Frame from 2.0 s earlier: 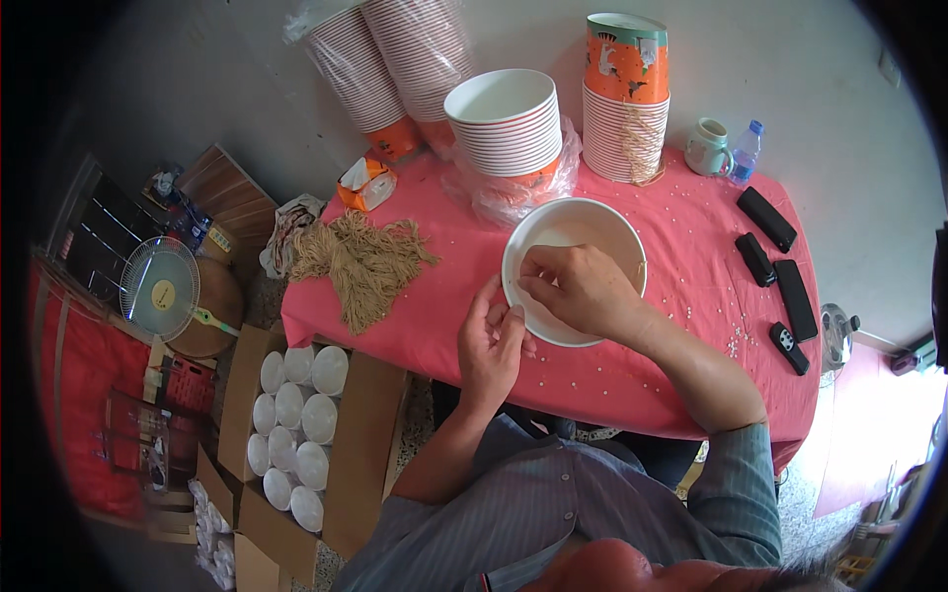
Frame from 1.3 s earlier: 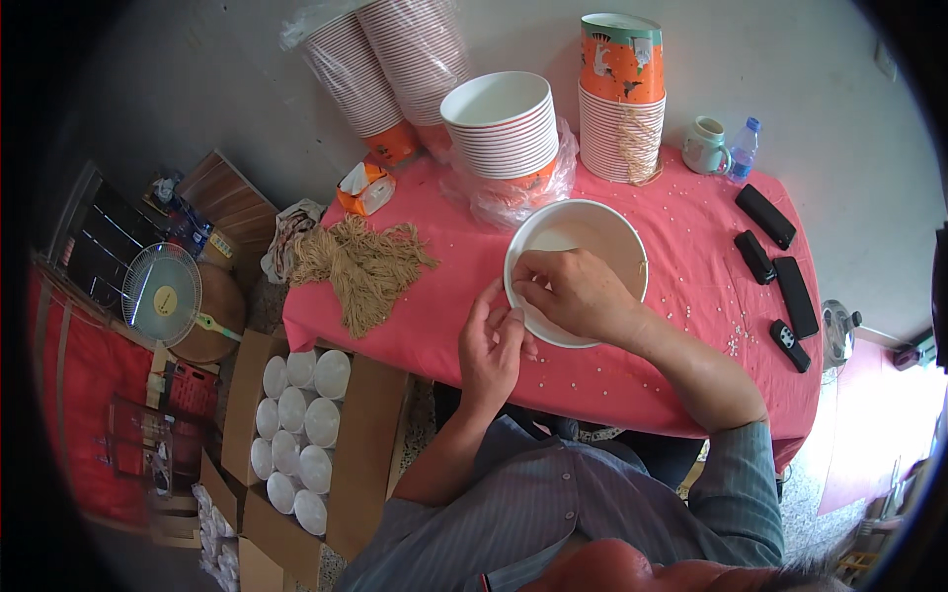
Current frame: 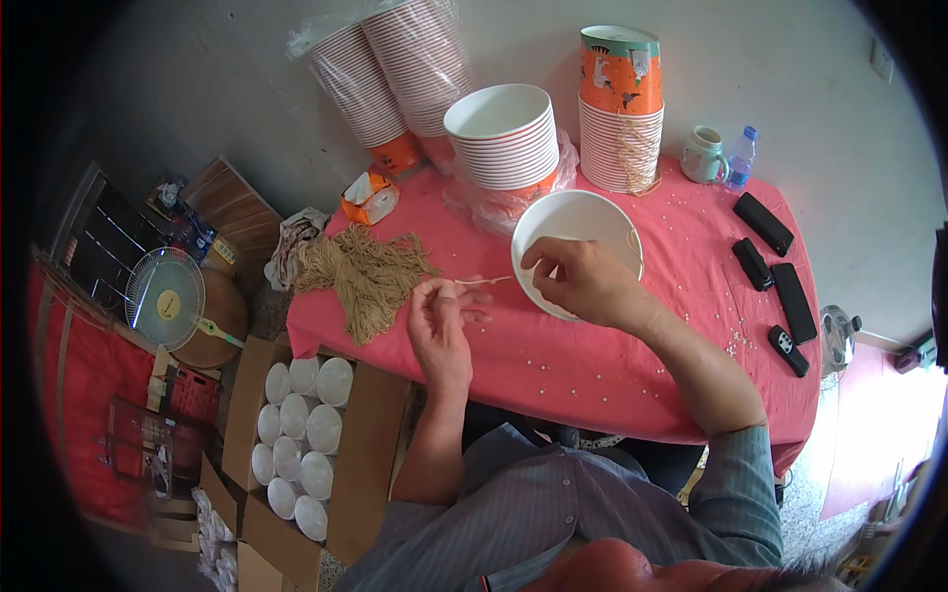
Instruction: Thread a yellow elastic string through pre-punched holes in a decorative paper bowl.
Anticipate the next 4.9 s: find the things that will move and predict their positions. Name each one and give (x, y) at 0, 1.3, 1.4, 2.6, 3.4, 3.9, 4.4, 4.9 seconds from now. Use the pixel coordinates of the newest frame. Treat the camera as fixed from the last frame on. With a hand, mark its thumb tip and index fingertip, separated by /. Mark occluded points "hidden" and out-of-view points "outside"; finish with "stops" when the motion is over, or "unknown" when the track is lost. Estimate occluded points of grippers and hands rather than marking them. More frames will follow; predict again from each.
orange paper bowl with white inside: (576, 253) (553, 287) (555, 285) (569, 297) stops
yellow elastic string: (493, 280) (518, 290) (520, 283) (553, 264) (540, 267) (541, 246) (546, 252) (534, 271)
left hand: (450, 285)/(457, 281) (501, 299)/(487, 264) (515, 307)/(499, 272) (535, 276)/(536, 281) (522, 268)/(530, 279) (527, 265)/(532, 274) (527, 264)/(531, 268) (529, 275)/(537, 270)
right hand: (545, 279)/(533, 266) (519, 286)/(513, 288) (520, 274)/(514, 283) (551, 225)/(547, 234) (569, 280)/(566, 270) (565, 240)/(564, 240) (590, 244)/(590, 241) (554, 288)/(549, 283)

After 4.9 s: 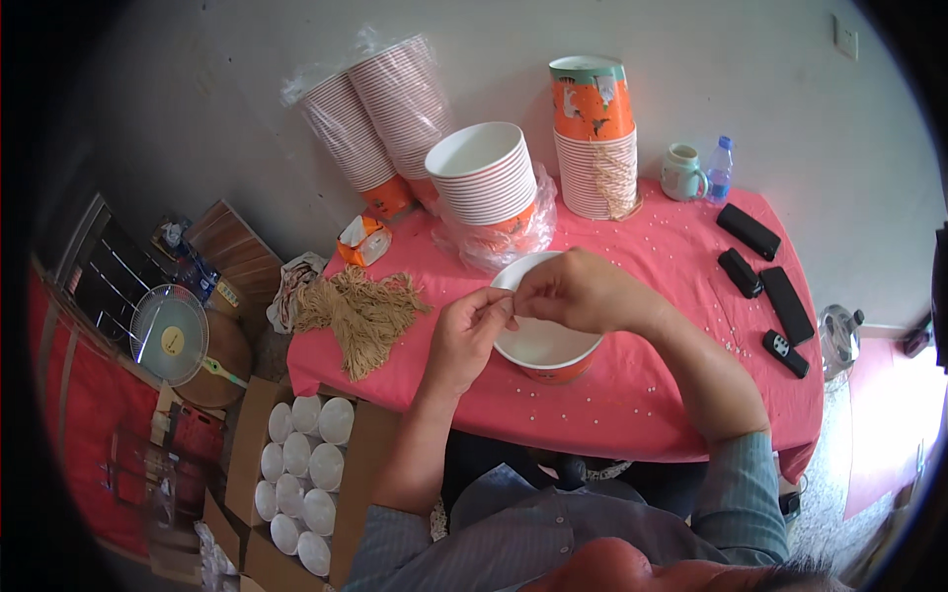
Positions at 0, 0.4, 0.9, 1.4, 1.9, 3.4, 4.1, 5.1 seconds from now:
left hand: (510, 303)/(518, 299) (515, 307)/(518, 297) (502, 300)/(509, 294) (499, 296)/(508, 303) (495, 303)/(505, 313) (508, 302)/(512, 316) (511, 306)/(514, 309) (498, 308)/(505, 305)

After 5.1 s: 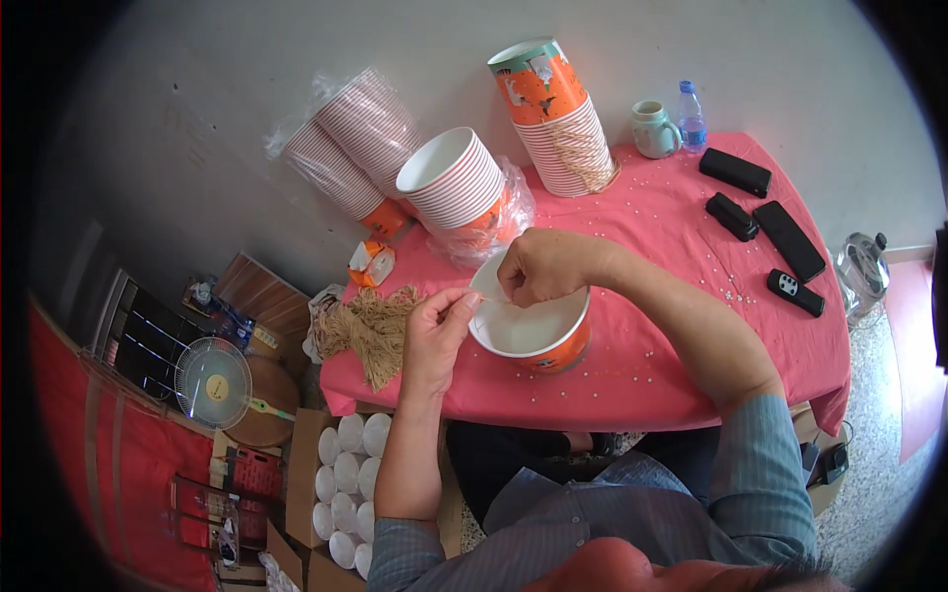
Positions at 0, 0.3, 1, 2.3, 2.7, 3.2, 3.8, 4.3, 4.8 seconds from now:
yellow elastic string: (498, 300) (494, 300) (506, 285) (502, 273) (493, 280) (508, 275) (473, 310) stops
left hand: (473, 298)/(482, 294) (469, 305)/(479, 304) (497, 299)/(492, 284) (498, 293)/(497, 273) (484, 300)/(486, 292) (455, 316)/(464, 307) (450, 320)/(458, 302) (469, 312)/(468, 304) (472, 326)/(472, 319)
right hand: (525, 301)/(519, 299) (524, 291)/(523, 287) (518, 278)/(495, 278) (510, 268)/(486, 262) (515, 269)/(493, 265) (521, 241)/(507, 233) (486, 300)/(483, 292) (481, 298)/(476, 293) (474, 280)/(475, 275)

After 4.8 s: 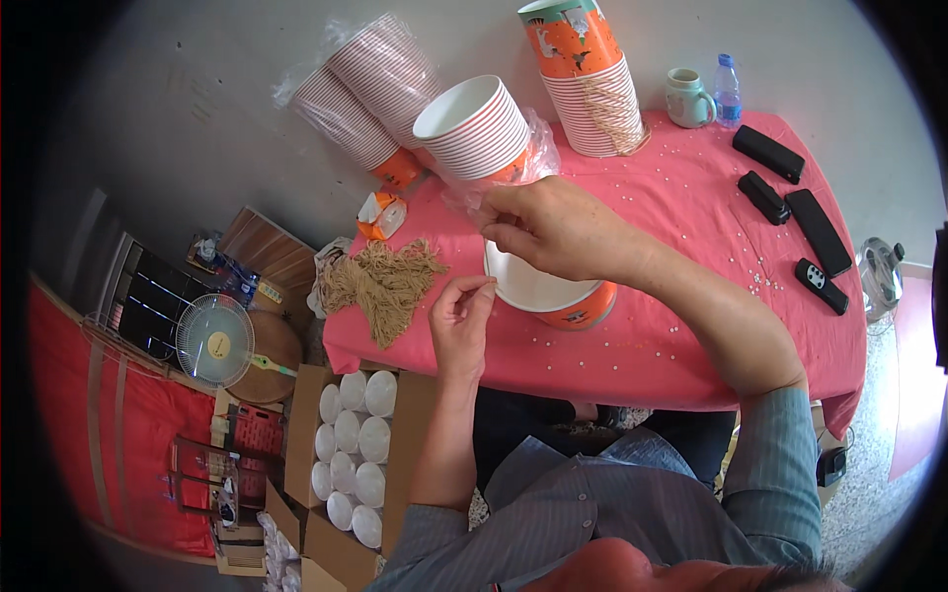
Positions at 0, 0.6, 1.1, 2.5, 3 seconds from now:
orange paper bowl with white inside: (552, 275) (552, 274) (558, 255) (475, 249) (460, 283)
yellow elastic string: (489, 260) (494, 265) (519, 252) (492, 288) (446, 273)
left hand: (489, 285)/(489, 278) (489, 289)/(495, 287) (501, 281)/(504, 276) (460, 300)/(455, 287) (421, 248)/(427, 247)
right hand: (497, 235)/(498, 229) (493, 237)/(491, 230) (542, 229)/(521, 223) (558, 306)/(545, 299) (515, 328)/(476, 296)

